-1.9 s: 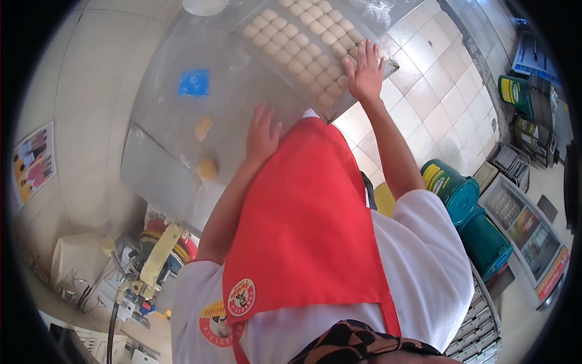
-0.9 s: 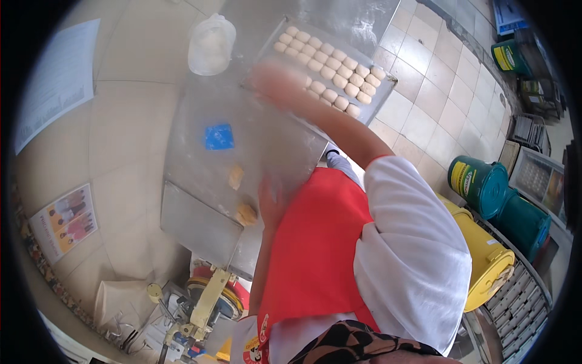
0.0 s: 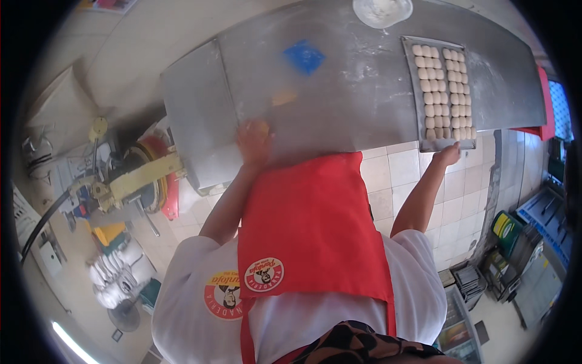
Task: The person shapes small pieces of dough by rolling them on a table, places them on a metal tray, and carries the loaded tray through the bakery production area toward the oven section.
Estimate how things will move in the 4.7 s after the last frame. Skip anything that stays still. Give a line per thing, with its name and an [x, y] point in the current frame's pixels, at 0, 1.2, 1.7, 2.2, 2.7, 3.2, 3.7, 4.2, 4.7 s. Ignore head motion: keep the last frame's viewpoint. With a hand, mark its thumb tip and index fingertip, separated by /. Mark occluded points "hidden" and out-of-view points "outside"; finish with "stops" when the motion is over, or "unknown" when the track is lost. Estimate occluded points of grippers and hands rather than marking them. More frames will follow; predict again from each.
white plastic flour scoop: [382, 10] [382, 10] [393, 13] [338, 30] [200, 207] [177, 256] [157, 237] [146, 222] [122, 245]
flat pale dough scrap: [284, 97] [296, 82] hidden hidden hidden hidden hidden hidden hidden
left hand: [271, 134]/[260, 119] [306, 82]/[297, 69] [280, 186]/[274, 182] [352, 257]/[352, 259] [311, 262]/[315, 263] unknown
right hand: [459, 140]/[455, 140] [420, 74]/[424, 69] [404, 1]/outside [359, 16]/[367, 24] [199, 199]/[207, 191] [171, 248]/[178, 243] [155, 233]/[160, 227] [146, 220]/[150, 215] [123, 246]/[126, 241]

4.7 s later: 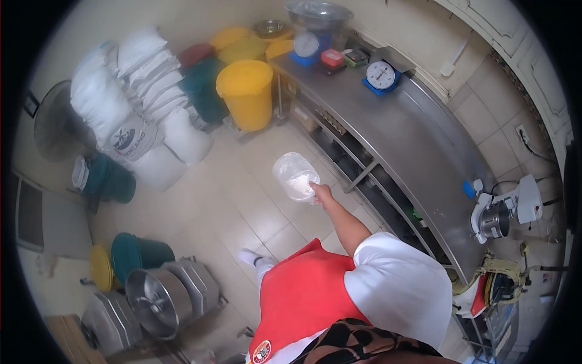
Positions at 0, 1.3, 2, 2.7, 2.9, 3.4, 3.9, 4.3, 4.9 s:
white plastic flour scoop: [296, 177] [178, 115] [167, 143] [131, 179] [118, 199] [113, 243] [119, 228] [123, 234] [201, 175]
left hand: [257, 301]/[257, 303] [132, 230]/[136, 237] [95, 212]/[97, 218] [81, 192]/[80, 194] [77, 175]/[75, 175] [106, 173]/[108, 173] [111, 154]/[114, 154] [139, 137]/[140, 140] [178, 94]/[177, 98]
right hand: [309, 184]/[314, 189] [180, 117]/[189, 121] [165, 147]/[171, 153] [129, 187]/[134, 193] [116, 208]/[122, 213] [122, 243]/[126, 244] [118, 241]/[123, 243] [123, 244]/[126, 245] [195, 188]/[198, 196]

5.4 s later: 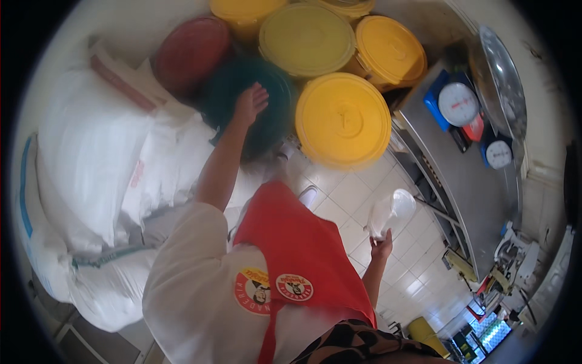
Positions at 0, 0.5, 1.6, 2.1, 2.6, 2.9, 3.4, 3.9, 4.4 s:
white plastic flour scoop: [390, 214] [386, 197] hidden hidden hidden hidden hidden hidden hidden
yellow bucket lid: [246, 5] [235, 7] outside outside hidden hidden hidden hidden hidden
left hand: [256, 84]/[260, 87] [230, 20]/[228, 21] [250, 32]/[251, 38] [307, 109]/[307, 111] [380, 176]/[377, 176] [398, 199]/[394, 195] [434, 272]/[433, 269] [451, 288]/[449, 287] [458, 309]/[457, 309]
right hand: [390, 230]/[385, 229] [393, 207]/[386, 211] [361, 195]/[367, 194] [323, 276]/[321, 278] [369, 294]/[365, 291] [373, 305]/[369, 302] [342, 311]/[340, 309] [393, 330]/[391, 329] [416, 328]/[412, 327]

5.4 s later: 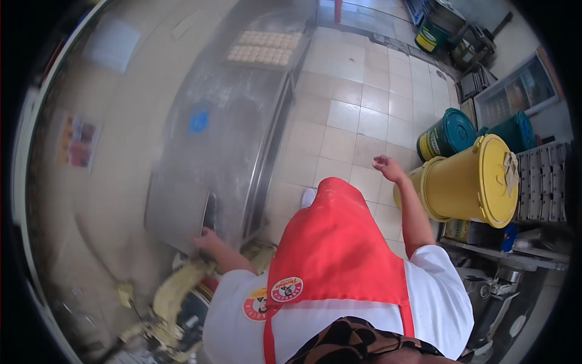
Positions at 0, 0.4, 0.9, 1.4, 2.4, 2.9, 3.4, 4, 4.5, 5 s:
metal tray of dough balls: [264, 48] [264, 48] [264, 48] [264, 48] [267, 45] [272, 19] [283, 3] [282, 6] [274, 8] [281, 10]
empty metal baking tray: [180, 207] [202, 126] [363, 14] [336, 21] hidden hidden hidden hidden hidden hidden
left hand: [197, 227]/[187, 235] [198, 163]/[203, 161] [334, 38]/[340, 42] [249, 66]/[244, 70] [218, 66]/[216, 73] [223, 46]/[220, 53] [237, 30]/[242, 33] [245, 19]/[249, 23] [240, 33]/[246, 32] [253, 42]/[258, 41]
right hand: [372, 161]/[374, 157] [374, 125]/[374, 128] [354, 39]/[352, 42] [342, 43]/[341, 43] [300, 47]/[303, 55] [301, 13]/[302, 24] outside/[309, 1] outside outside outside

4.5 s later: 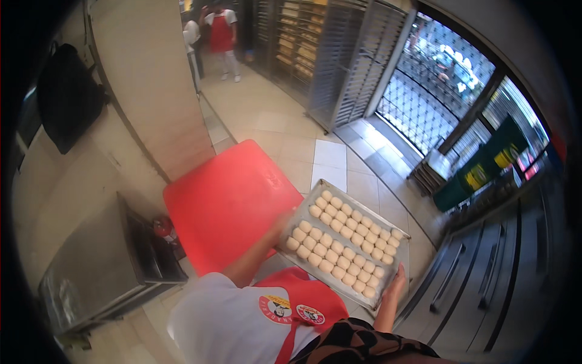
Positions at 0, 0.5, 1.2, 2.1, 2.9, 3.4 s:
metal tray of dough balls: [343, 244] [341, 254] [337, 253] [340, 260] stops
left hand: [293, 210]/[300, 215] [280, 235]/[289, 238] [281, 270]/[287, 265] [292, 285]/[297, 281] [300, 293]/[297, 286] [304, 295]/[300, 288]
right hand: [402, 263]/[396, 260] [401, 247]/[392, 241] [372, 208]/[362, 206] [365, 198]/[354, 194] [355, 193]/[341, 192] [351, 192]/[337, 191]

